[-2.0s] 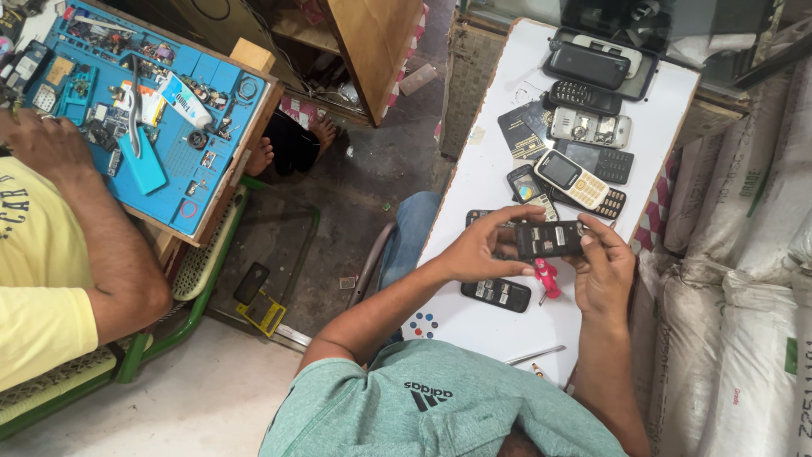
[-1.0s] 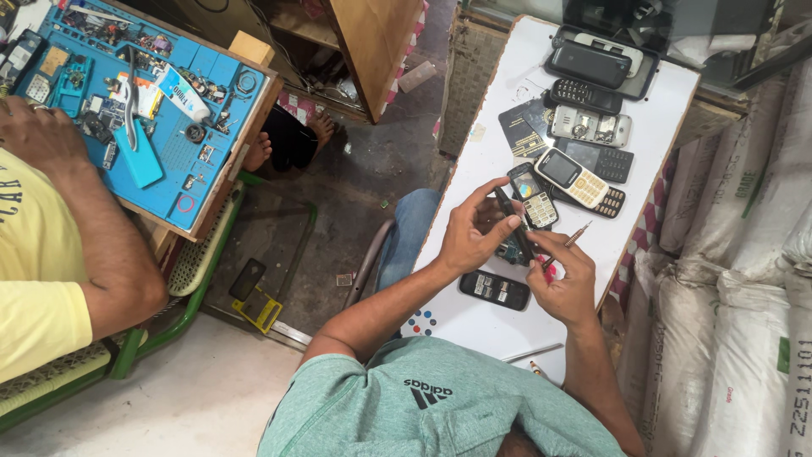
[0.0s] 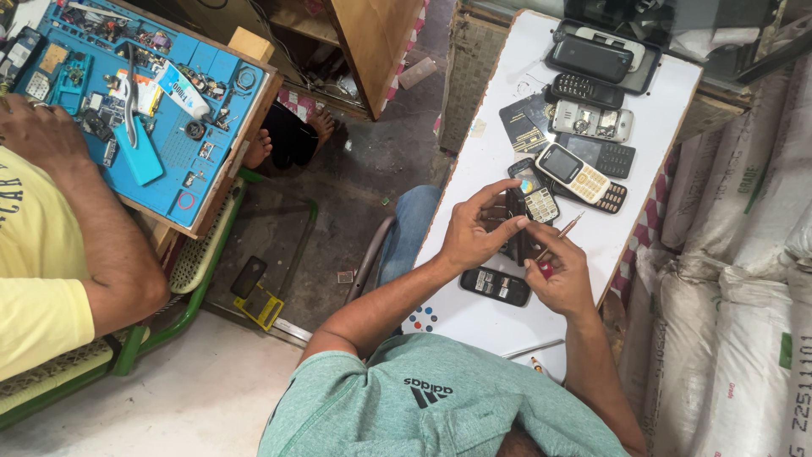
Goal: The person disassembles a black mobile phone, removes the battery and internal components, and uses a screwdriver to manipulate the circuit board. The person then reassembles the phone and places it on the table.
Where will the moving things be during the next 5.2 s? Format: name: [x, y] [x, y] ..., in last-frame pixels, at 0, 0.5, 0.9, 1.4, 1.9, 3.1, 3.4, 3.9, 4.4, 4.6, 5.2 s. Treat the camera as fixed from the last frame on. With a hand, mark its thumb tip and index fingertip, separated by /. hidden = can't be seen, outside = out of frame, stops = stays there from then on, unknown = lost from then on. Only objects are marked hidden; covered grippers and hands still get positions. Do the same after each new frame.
black keypad phone: [516, 226] [519, 229] [524, 235] [532, 235] [534, 230] [525, 203] [524, 201] [532, 210] [538, 225] stops
copper precision screwdriver: [560, 237] [565, 238] [569, 242] [571, 244] [573, 243] [576, 231] [575, 233] [577, 226] [588, 222] stops
left hand: [524, 221]/[519, 181] [528, 226]/[525, 185] [537, 236]/[535, 192] [538, 249]/[541, 188] [537, 265]/[550, 189] [525, 215]/[508, 161] [526, 216]/[507, 161] [531, 226]/[526, 173] [539, 252]/[545, 191] [541, 254]/[550, 195] [541, 258]/[542, 198]
right hand: [528, 262]/[527, 226] [533, 254]/[534, 230] [537, 252]/[542, 225] [542, 248]/[547, 230] [545, 244]/[552, 227] [541, 253]/[543, 215] [539, 252]/[542, 216] [542, 251]/[546, 208] [550, 238]/[556, 210] [551, 238]/[559, 205] [551, 226]/[555, 206]

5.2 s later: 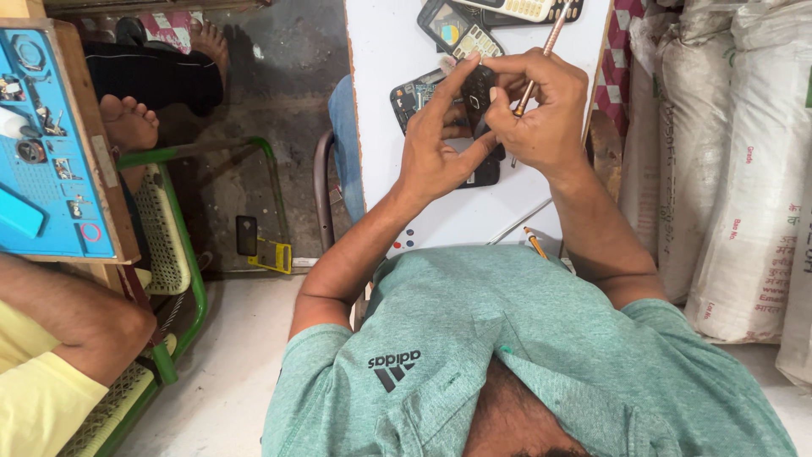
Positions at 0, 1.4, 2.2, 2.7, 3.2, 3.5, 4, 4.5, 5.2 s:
black keypad phone: [478, 104] [489, 123] [491, 117] [497, 117] [499, 115] [497, 113] stops
copper precision screwdriver: [540, 63] [569, 81] [571, 77] [590, 66] [591, 70] [589, 62] [569, 62] stops
left hand: [499, 138]/[471, 59] [492, 156]/[500, 75] [492, 156]/[497, 75] [501, 156]/[503, 64] [509, 160]/[491, 62] [518, 155]/[489, 55] [508, 144]/[475, 50] [511, 145]/[477, 46] [514, 149]/[476, 44]
right hand: [499, 91]/[494, 62] [538, 121]/[523, 76] [537, 120]/[528, 81] [550, 113]/[541, 67] [539, 106]/[535, 69] [538, 98]/[534, 62] [521, 107]/[519, 50] stops

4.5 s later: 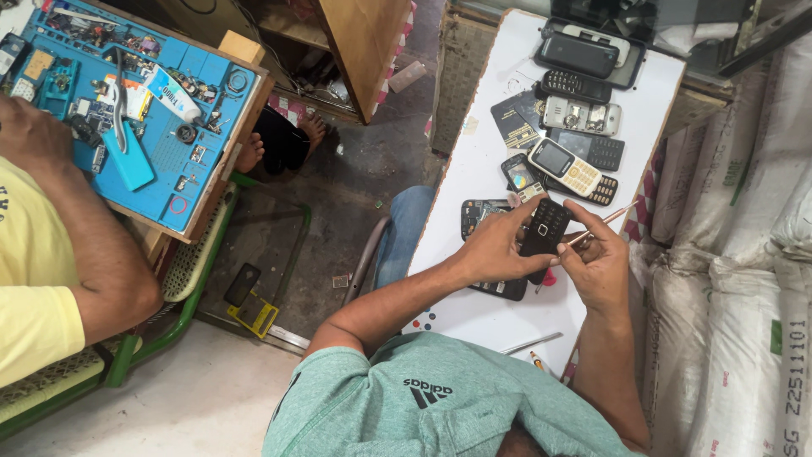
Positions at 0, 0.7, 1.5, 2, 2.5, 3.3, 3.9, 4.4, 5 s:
black keypad phone: [542, 234] [544, 236] [533, 234] [540, 235] [541, 236] [563, 211] [511, 219] [512, 217] [515, 223]
copper precision screwdriver: [599, 225] [599, 226] [596, 215] [594, 237] [589, 235] [626, 233] [569, 247] stops
left hand: [552, 264]/[543, 191] [552, 268]/[543, 189] [541, 262]/[538, 187] [527, 253]/[561, 209] [520, 243]/[556, 212] [539, 241]/[547, 170] [516, 232]/[490, 165] [521, 238]/[499, 167] [522, 244]/[519, 176]
right hand: [559, 245]/[567, 204] [562, 245]/[567, 206] [557, 229]/[555, 213] [559, 256]/[561, 229] [556, 247]/[558, 224] [579, 240]/[592, 219] [527, 259]/[532, 236] [530, 262]/[530, 240] [532, 257]/[534, 245]

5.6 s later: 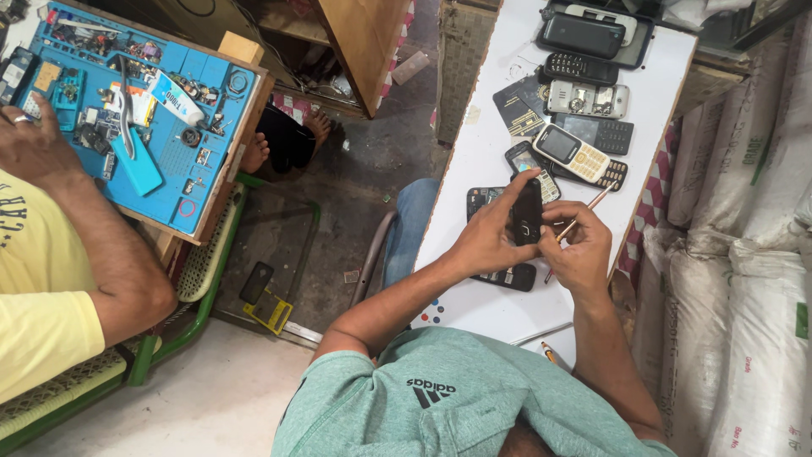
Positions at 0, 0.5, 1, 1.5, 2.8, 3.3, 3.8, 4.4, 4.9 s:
black keypad phone: [527, 216] [529, 222] [531, 225] [533, 227] [517, 200] [522, 204] [538, 213] [539, 213] [546, 228]
copper precision screwdriver: [582, 215] [582, 214] [584, 206] [588, 205] [580, 236] [569, 230] [608, 224] stops
left hand: [539, 250]/[534, 165] [542, 256]/[541, 171] [548, 262]/[547, 178] [550, 265]/[548, 177] [517, 204]/[509, 153] [523, 209]/[521, 162] [506, 195]/[511, 184] [511, 198]/[523, 187] [521, 218]/[529, 209]
right hand: [545, 228]/[549, 215] [547, 221]/[552, 213] [549, 218]/[551, 191] [552, 214]/[555, 197] [522, 243]/[545, 221] [540, 232]/[541, 239] [561, 227]/[570, 222] [567, 229]/[574, 219] [560, 231]/[568, 218]

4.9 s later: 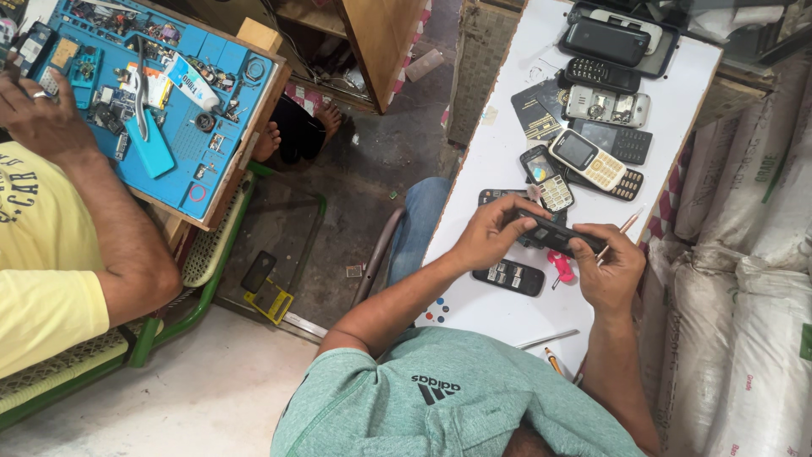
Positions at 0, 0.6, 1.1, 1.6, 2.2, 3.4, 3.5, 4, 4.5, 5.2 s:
black keypad phone: [556, 235] [554, 234] [548, 225] [556, 245] [551, 239] [547, 243] [547, 241] [548, 223] [526, 222] [537, 215]
copper precision screwdriver: [615, 237] [615, 234] [610, 233] [616, 233] [603, 238] [611, 242] [614, 244] [602, 249] [578, 256] [594, 248]
left hand: [531, 223]/[540, 215] [543, 237]/[548, 223] [530, 221]/[536, 211] [541, 256]/[553, 234] [539, 250]/[544, 232] [531, 246]/[540, 225] [535, 244]/[544, 211] [549, 238]/[530, 165] [511, 212]/[518, 169] [528, 218]/[523, 170]
right hand: [570, 239]/[579, 226] [559, 240]/[576, 228] [565, 242]/[573, 235] [568, 243]/[575, 234] [557, 245]/[567, 232] [559, 248]/[572, 237] [564, 245]/[575, 235] [550, 241]/[568, 236] [529, 242]/[544, 242] [530, 250]/[554, 234]

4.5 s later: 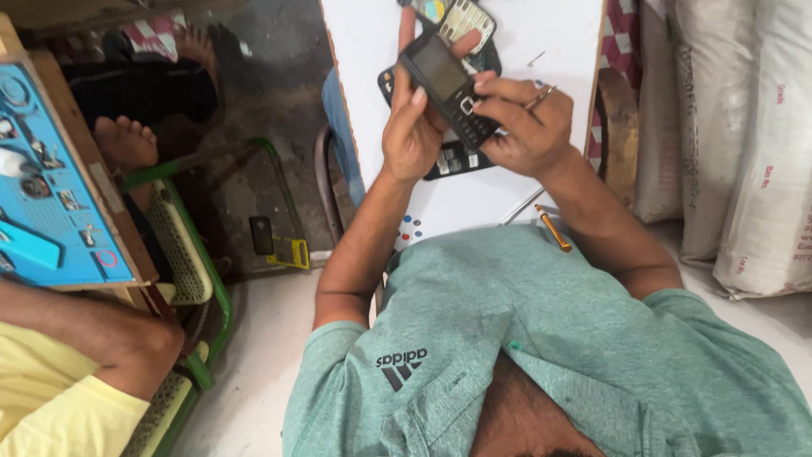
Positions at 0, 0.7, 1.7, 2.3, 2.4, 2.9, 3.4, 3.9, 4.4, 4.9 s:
black keypad phone: [450, 89] [462, 70] [365, 75] [389, 71] [393, 70] [439, 125] [465, 147] stops
copper precision screwdriver: [534, 100] [552, 78] [581, 64] [594, 71] [597, 73] [604, 80] [603, 86] [600, 94] [576, 78] [564, 34]
pink and white toothbrush: [513, 111] [513, 111] [496, 77] [540, 60] [555, 54] [555, 71] [552, 85] stops
teal circuit board: [444, 68] [444, 68] [444, 68] [444, 68] [444, 68] [444, 68] [444, 68] [459, 75] [514, 87] [497, 58]
left hand: [421, 88]/[407, 16] [450, 83]/[417, 13] [353, 56]/[330, 13] [379, 61]/[363, 23] [378, 60]/[365, 24] [441, 133]/[442, 101] [466, 92]/[469, 66] [457, 90]/[456, 83] [498, 100]/[495, 87] [475, 76]/[472, 56]
right hand: [467, 112]/[481, 105] [472, 123]/[492, 86] [518, 79]/[530, 73] [544, 83]/[555, 66] [560, 78]/[572, 65] [555, 92]/[570, 78] [561, 75]/[575, 67] [574, 85]/[576, 74] [529, 94]/[533, 72] [506, 67]/[507, 48]

